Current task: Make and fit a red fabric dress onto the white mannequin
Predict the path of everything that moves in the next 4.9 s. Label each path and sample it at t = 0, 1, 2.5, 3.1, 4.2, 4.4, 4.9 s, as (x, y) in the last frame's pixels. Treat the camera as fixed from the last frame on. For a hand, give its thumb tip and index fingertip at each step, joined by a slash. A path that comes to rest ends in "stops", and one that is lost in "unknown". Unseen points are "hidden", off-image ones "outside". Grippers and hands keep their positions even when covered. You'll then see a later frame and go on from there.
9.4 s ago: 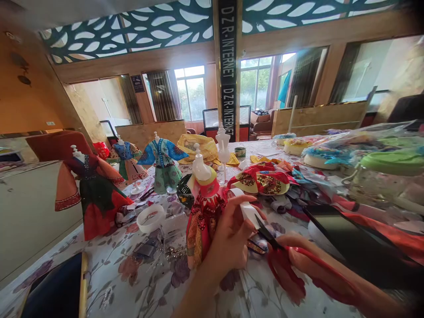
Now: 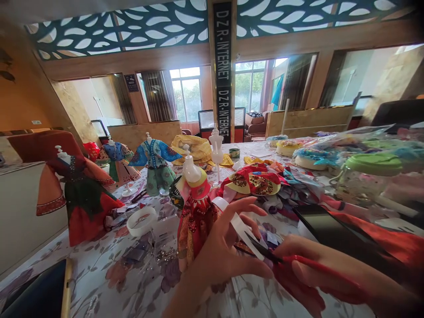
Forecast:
red-handled scissors: (284, 265) (280, 261) (288, 232) (290, 215) (253, 258) stops
white tape strip: (240, 227) (237, 226) (238, 216) (231, 220) (220, 227) (221, 227) (225, 228)
white mannequin in red and gold dress: (197, 219) (197, 219) (189, 226) (160, 249) (147, 287) stops
left hand: (279, 289)/(254, 200) (275, 282)/(251, 199) (235, 219)/(220, 194) (244, 220)/(232, 198) (217, 234)/(208, 215) (215, 234)/(207, 216) (221, 236)/(218, 217)
right hand: (282, 280)/(310, 311) (272, 270)/(294, 286) (303, 229)/(305, 261) (280, 218)/(278, 230) (253, 275)/(253, 276) (251, 273)/(254, 277) (248, 276)/(258, 281)

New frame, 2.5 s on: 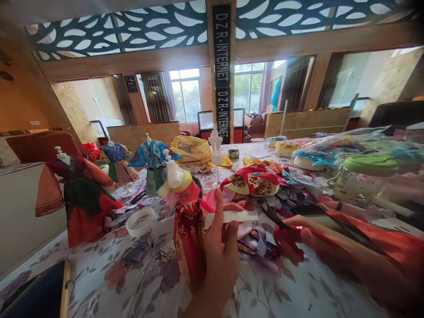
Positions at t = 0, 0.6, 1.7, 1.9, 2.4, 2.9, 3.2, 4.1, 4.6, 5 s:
red-handled scissors: (286, 231) (288, 215) (252, 258) (253, 258) (254, 261) (254, 261) (254, 261) (253, 258) stops
white tape strip: (237, 216) (230, 221) (219, 227) (220, 227) (224, 228) (226, 229) (226, 229) (225, 229) (224, 226) (221, 222)
white mannequin in red and gold dress: (188, 226) (160, 249) (146, 288) stops
left hand: (234, 219)/(219, 194) (242, 220)/(231, 198) (216, 235)/(207, 216) (215, 235)/(206, 217) (220, 236)/(218, 217) (224, 237)/(220, 218) (223, 236)/(221, 217) (222, 233)/(221, 217) (221, 230)/(222, 215) (217, 227)/(219, 213)
right hand: (300, 229)/(303, 260) (278, 218)/(277, 230) (252, 275)/(252, 276) (250, 272)/(253, 277) (247, 276)/(256, 280) (248, 274)/(260, 284) (246, 274)/(265, 281) (245, 269)/(265, 276) (237, 270)/(267, 275) (235, 262)/(261, 269)

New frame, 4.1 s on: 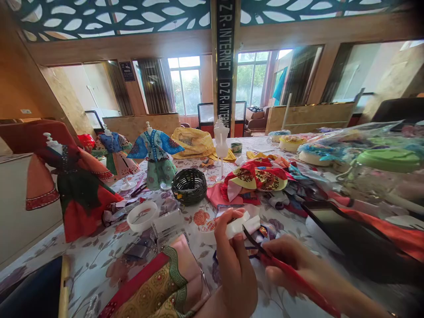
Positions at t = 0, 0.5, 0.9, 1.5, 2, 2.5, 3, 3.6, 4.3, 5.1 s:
red-handled scissors: (268, 257) (268, 258) (268, 255) (276, 237) (277, 236) (288, 229) (287, 222) (330, 204) (310, 212) (271, 233)
white tape strip: (240, 226) (237, 223) (233, 219) (232, 213) (230, 211) (229, 220) (242, 226) (247, 226) (250, 223) (254, 218)
left hand: (235, 231)/(235, 213) (233, 228)/(235, 211) (229, 224)/(231, 209) (225, 220)/(225, 207) (219, 211)/(222, 206) (232, 211)/(233, 210) (264, 229)/(247, 209) (258, 240)/(259, 210) (275, 219)/(293, 216) (255, 202)/(266, 212)
right hand: (261, 269)/(281, 276) (251, 270)/(283, 275) (248, 261)/(276, 269) (257, 234)/(275, 251) (257, 230)/(276, 248) (271, 217)/(278, 238) (268, 219)/(271, 223) (309, 193)/(307, 196) (291, 203)/(291, 207) (270, 233)/(260, 225)

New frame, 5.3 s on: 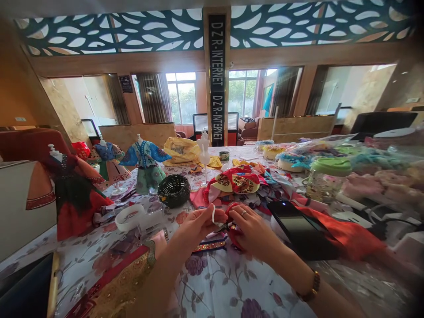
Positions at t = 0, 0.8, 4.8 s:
red-handled scissors: (234, 230) (234, 237) (233, 242)
white tape strip: (214, 215) (200, 205) (103, 156)
white mannequin in red and gold dress: (121, 287) (121, 287) (166, 242)
left hand: (216, 205)/(224, 215) (201, 198)/(205, 203) (102, 151)/(126, 162)
right hand: (237, 228)/(226, 222) (231, 231)/(227, 226) (172, 247)/(174, 249)

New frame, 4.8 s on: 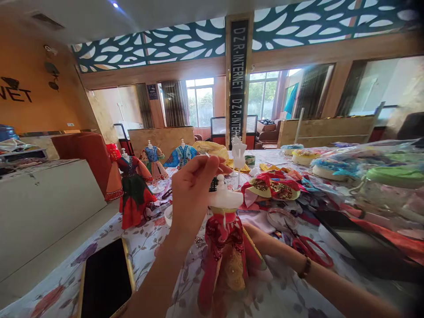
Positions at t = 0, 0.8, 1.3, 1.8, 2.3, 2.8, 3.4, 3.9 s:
white tape strip: (211, 157) (225, 152) (225, 149) (242, 167) (258, 175) (243, 186) (230, 196) (230, 197)
white mannequin in red and gold dress: (225, 237) (229, 229) (231, 224) stops
left hand: (215, 153)/(224, 162) (229, 144)/(233, 153) (229, 144)/(237, 148) (251, 175)/(258, 175) (255, 170)/(251, 168) (247, 197)/(237, 214) (231, 191)/(224, 209) (227, 190)/(220, 197)

